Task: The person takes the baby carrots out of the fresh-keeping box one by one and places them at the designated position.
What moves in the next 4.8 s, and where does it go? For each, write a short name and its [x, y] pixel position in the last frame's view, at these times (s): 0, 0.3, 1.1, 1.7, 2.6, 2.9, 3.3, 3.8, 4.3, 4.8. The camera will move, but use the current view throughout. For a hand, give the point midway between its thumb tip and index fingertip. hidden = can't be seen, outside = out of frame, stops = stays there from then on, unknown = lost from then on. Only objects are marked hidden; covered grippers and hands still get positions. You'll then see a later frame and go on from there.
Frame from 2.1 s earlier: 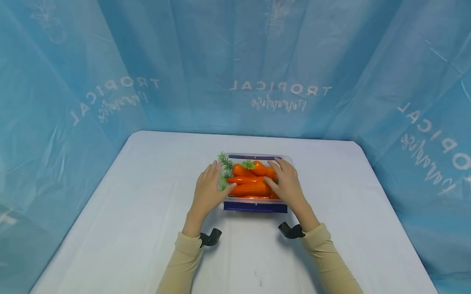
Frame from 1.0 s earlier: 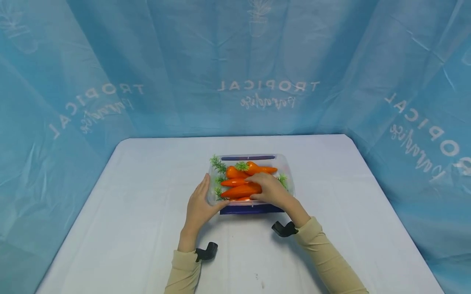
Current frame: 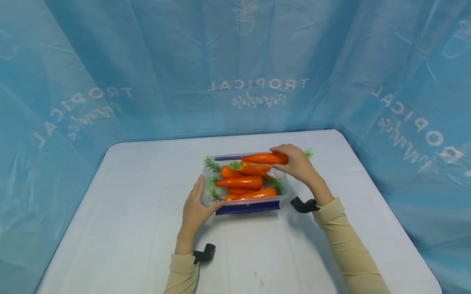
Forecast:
orange carrot with green top: [266, 158] [289, 154] [294, 167] [291, 172] [292, 178] stops
right hand: [266, 158] [288, 154] [289, 166] [284, 172] [280, 159] [269, 158] [256, 161] [245, 168] [243, 179] [243, 179]

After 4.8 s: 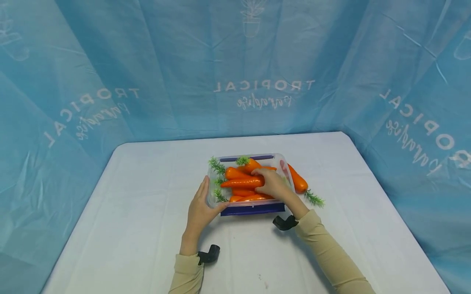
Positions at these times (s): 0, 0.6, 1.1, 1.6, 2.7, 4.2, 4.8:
orange carrot with green top: [244, 182] [250, 173] [268, 161] [294, 155] [300, 170] [303, 177] [303, 177]
right hand: [247, 180] [252, 172] [271, 162] [295, 159] [299, 175] [258, 166] [256, 173]

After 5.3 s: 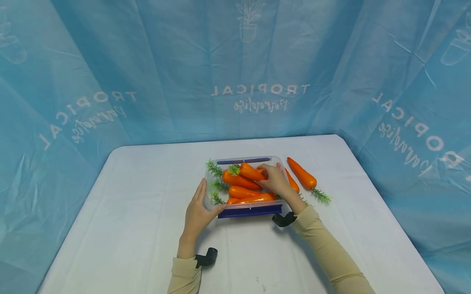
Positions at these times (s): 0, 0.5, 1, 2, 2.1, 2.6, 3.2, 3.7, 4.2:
orange carrot with green top: [254, 174] [254, 165] [281, 152] [305, 166] [304, 166] [300, 170] [300, 169] [303, 174] [303, 174]
right hand: [252, 174] [255, 166] [280, 156] [303, 167] [302, 169] [299, 172] [288, 164] [267, 170] [253, 187]

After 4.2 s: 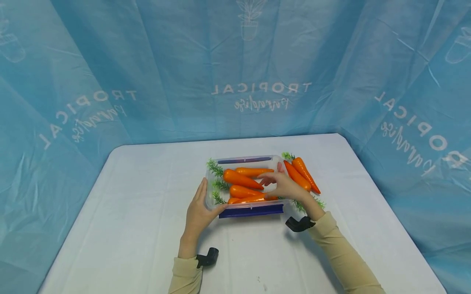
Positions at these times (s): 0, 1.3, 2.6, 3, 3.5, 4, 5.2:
orange carrot with green top: [260, 198] [257, 180] [304, 150] [312, 158] [314, 166] [314, 169] [316, 173]
right hand: [254, 187] [255, 176] [303, 156] [310, 163] [312, 170] [312, 173] [267, 164]

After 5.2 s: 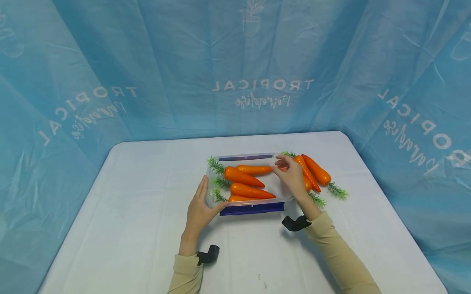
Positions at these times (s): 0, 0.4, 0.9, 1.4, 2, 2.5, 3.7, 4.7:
orange carrot with green top: [250, 192] [250, 192] [250, 192] [249, 192] [245, 189] [255, 174] [315, 158] [322, 164]
right hand: [268, 162] [254, 174] [248, 186] [250, 191] [247, 184] [260, 173] [317, 160] [324, 168]

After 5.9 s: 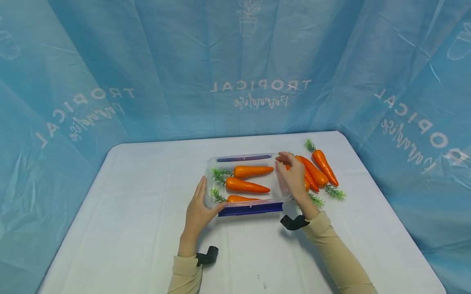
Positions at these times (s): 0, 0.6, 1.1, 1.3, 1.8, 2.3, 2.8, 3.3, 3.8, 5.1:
orange carrot with green top: [246, 185] [246, 185] [243, 188] [243, 189] [243, 190] [242, 178] [276, 153] [316, 153] [334, 160] [334, 168]
right hand: [271, 158] [246, 173] [245, 184] [245, 186] [246, 187] [247, 177] [281, 160] [318, 161] [334, 168] [266, 166]

